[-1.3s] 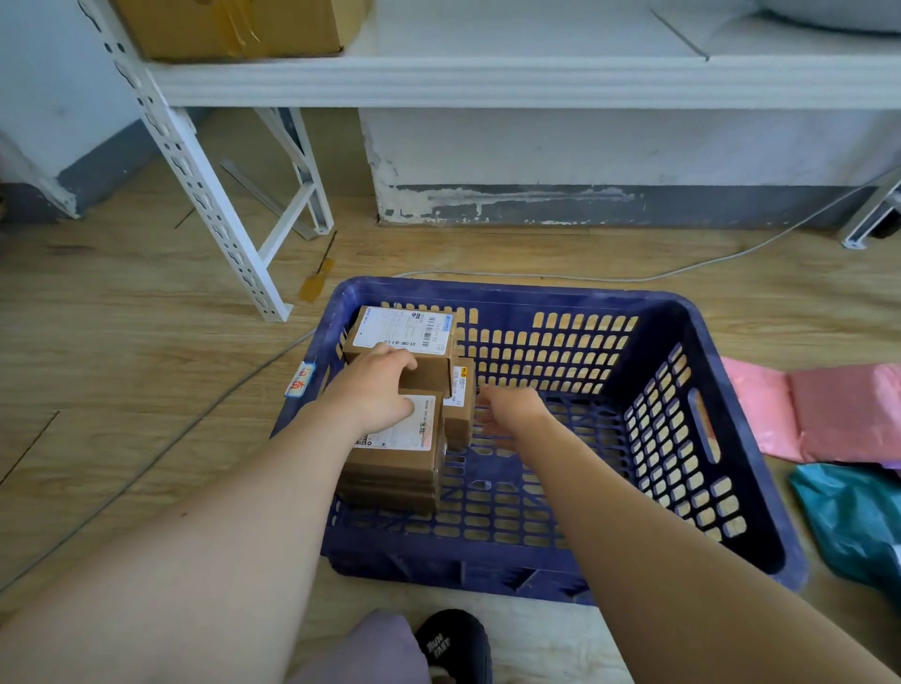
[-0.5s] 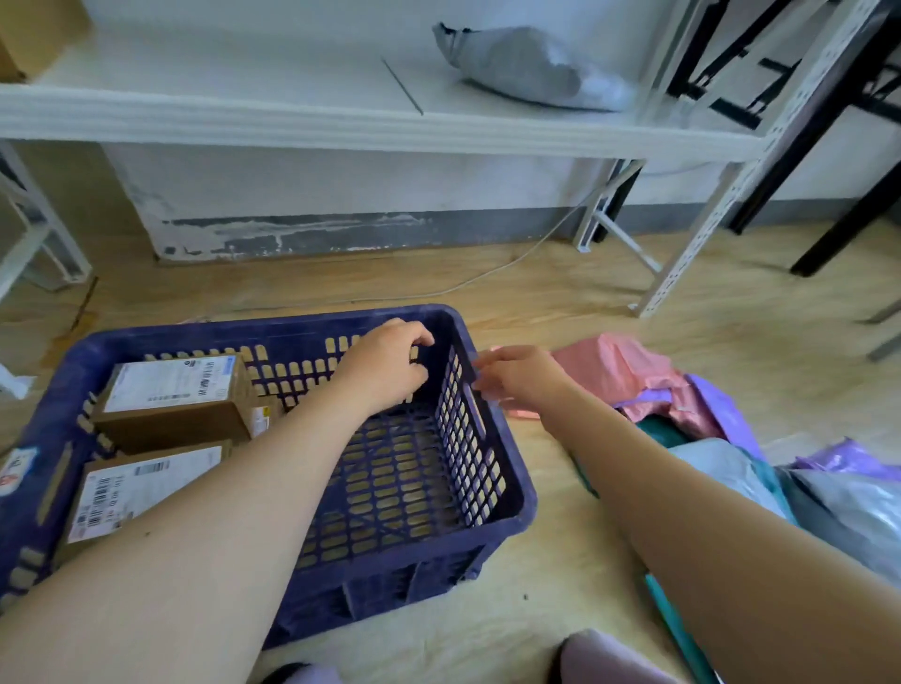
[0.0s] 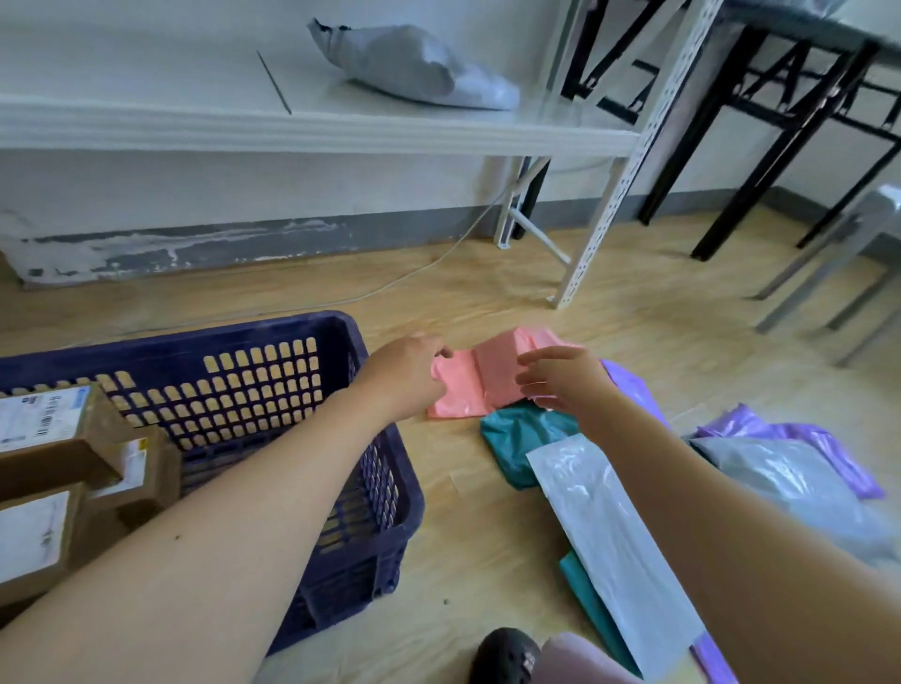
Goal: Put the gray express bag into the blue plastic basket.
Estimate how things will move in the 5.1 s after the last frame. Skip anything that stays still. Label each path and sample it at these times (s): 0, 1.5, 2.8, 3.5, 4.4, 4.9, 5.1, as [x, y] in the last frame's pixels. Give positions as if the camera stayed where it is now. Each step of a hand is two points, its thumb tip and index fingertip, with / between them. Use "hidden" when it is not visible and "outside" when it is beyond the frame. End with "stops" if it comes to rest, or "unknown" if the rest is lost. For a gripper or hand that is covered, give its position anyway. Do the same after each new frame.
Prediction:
flat gray express bag with yellow-marked label: [612, 543] [651, 510] [657, 449] [497, 364] [394, 283] [240, 338] [227, 395]
left hand: [439, 374]/[451, 350] [466, 420]/[479, 387] [533, 419]/[538, 369] [439, 389]/[385, 365] [281, 288]/[284, 305] [133, 336]/[141, 351] [139, 383]/[138, 395]
right hand: [535, 373]/[517, 361] [543, 453]/[531, 450] [703, 400]/[702, 402] [600, 290]/[632, 282] [490, 325]/[513, 267] [346, 369]/[383, 333] [321, 400]/[322, 401]

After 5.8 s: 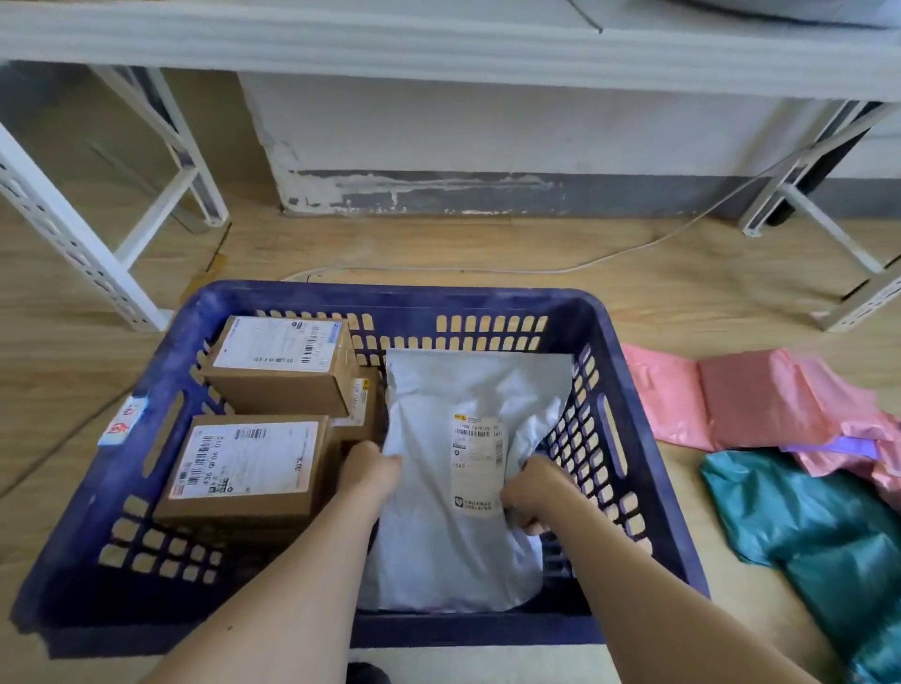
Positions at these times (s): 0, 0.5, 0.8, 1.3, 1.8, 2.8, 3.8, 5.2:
flat gray express bag with yellow-marked label: [462, 477] [459, 489] [462, 493] [462, 491] [462, 492] [493, 486] stops
left hand: [396, 450]/[381, 455] [385, 476]/[378, 467] [397, 495]/[393, 460] [418, 527]/[402, 481] [407, 522]/[392, 505] [454, 454]/[439, 425] outside outside
right hand: [524, 509]/[513, 502] [544, 499]/[538, 463] [505, 519]/[484, 479] [498, 546]/[503, 522] [494, 534]/[506, 523] [520, 446]/[505, 419] outside outside

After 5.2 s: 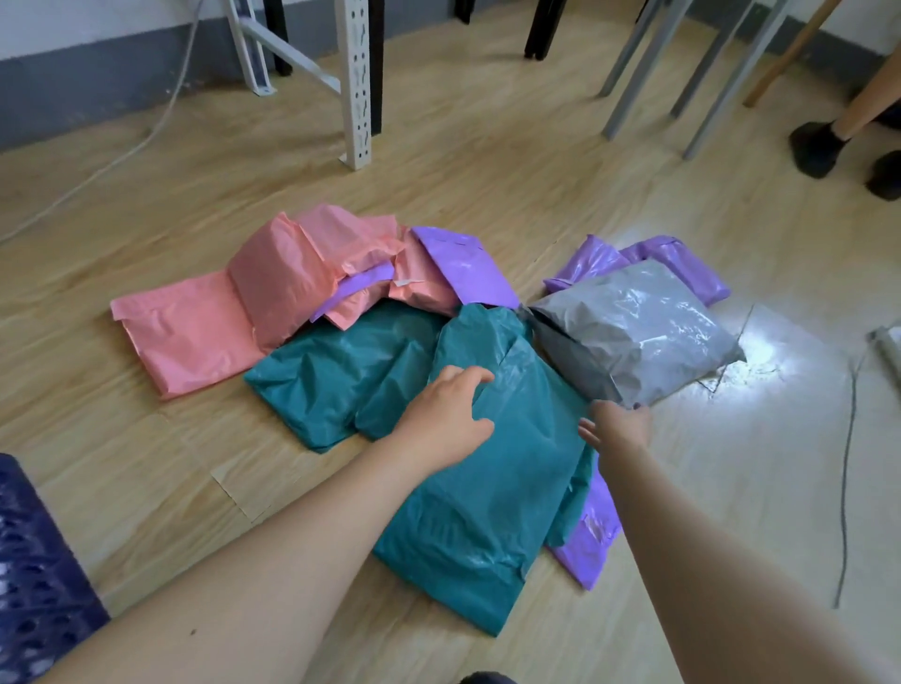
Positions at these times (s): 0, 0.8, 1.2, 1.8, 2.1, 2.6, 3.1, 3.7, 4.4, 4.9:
puffy gray express bag with white label: [636, 334] [655, 333] [648, 303] [161, 348] outside outside outside outside hidden hidden
left hand: [487, 416]/[489, 371] [484, 398]/[487, 366] [448, 363]/[450, 309] [79, 497]/outside outside unknown
right hand: [595, 415]/[619, 403] [635, 364]/[653, 367] [685, 260]/[702, 248] unknown

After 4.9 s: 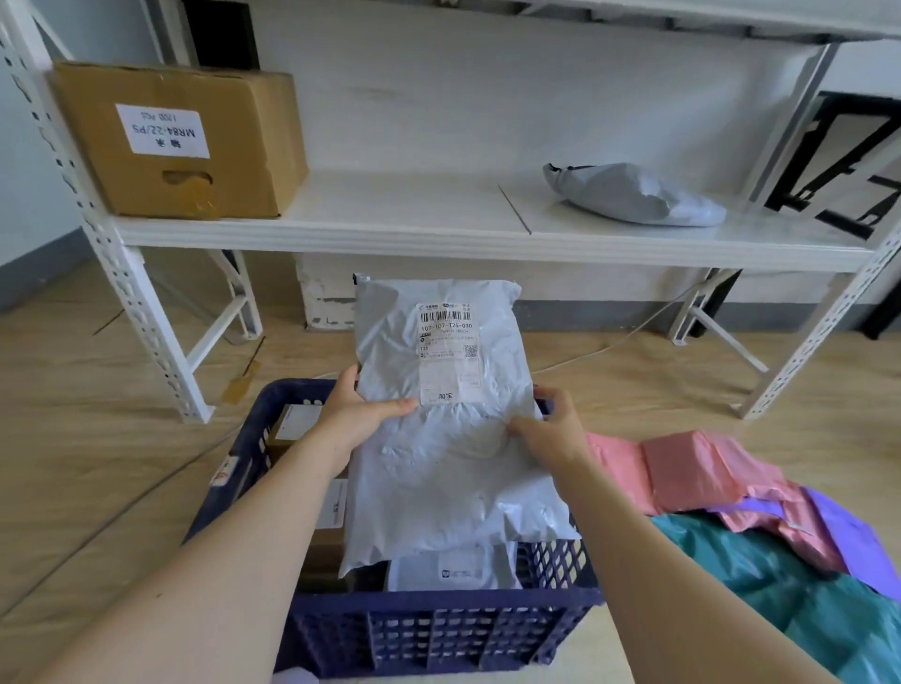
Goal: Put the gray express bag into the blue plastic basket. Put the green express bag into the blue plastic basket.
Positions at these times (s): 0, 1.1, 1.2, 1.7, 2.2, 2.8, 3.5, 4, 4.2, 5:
puffy gray express bag with white label: [448, 423] [467, 537] [467, 538] [470, 542] [471, 545] [474, 539] [474, 518] stops
left hand: [423, 402]/[376, 366] [461, 525]/[431, 486] [464, 527]/[436, 484] [464, 562]/[457, 475] [462, 565]/[454, 479] [461, 558]/[450, 481] [504, 466]/[504, 429] [675, 496]/[689, 462] [722, 538]/[736, 509] outside/[812, 681]
right hand: [511, 424]/[526, 391] [500, 532]/[502, 472] [488, 527]/[473, 461] [475, 559]/[467, 473] [473, 565]/[467, 479] [483, 544]/[474, 476] [548, 453]/[533, 431] [764, 533]/[737, 504] [853, 618]/[827, 585] outside

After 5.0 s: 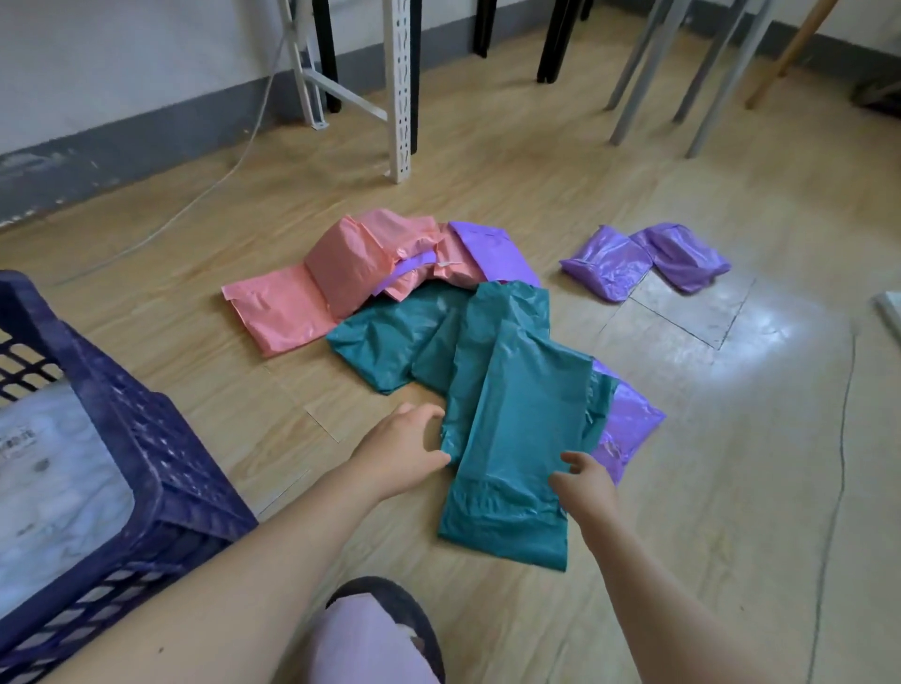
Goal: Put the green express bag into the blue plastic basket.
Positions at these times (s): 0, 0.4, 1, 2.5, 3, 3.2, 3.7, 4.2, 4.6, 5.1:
green express bag: [521, 444] [521, 444] [517, 436] outside outside outside outside outside outside [37, 475]
left hand: [450, 448]/[445, 405] [448, 454]/[444, 415] [422, 452]/[418, 408] unknown
right hand: [553, 482]/[559, 454] [552, 493]/[566, 471] [534, 456]/[547, 466] outside outside outside outside outside outside outside/[16, 413]

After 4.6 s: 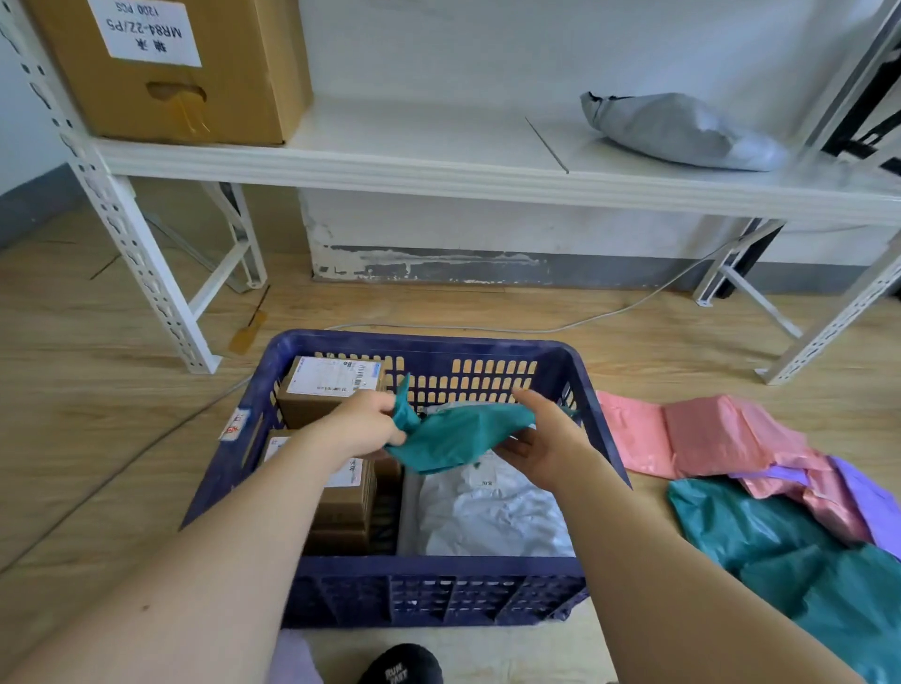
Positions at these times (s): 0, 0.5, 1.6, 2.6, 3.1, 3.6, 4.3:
green express bag: [458, 430] [521, 461] [512, 487] [514, 485] [513, 485] [516, 475] [516, 475]
left hand: [403, 442]/[418, 426] [451, 479]/[431, 457] [471, 550]/[453, 546] [494, 569]/[494, 482] [486, 580]/[495, 482] [497, 492]/[493, 458] [722, 451]/[739, 447]
right hand: [501, 398]/[502, 408] [551, 450]/[556, 430] [535, 536]/[524, 457] [540, 538]/[525, 455] [538, 544]/[522, 456] [545, 476]/[532, 451] [828, 478]/[795, 455]

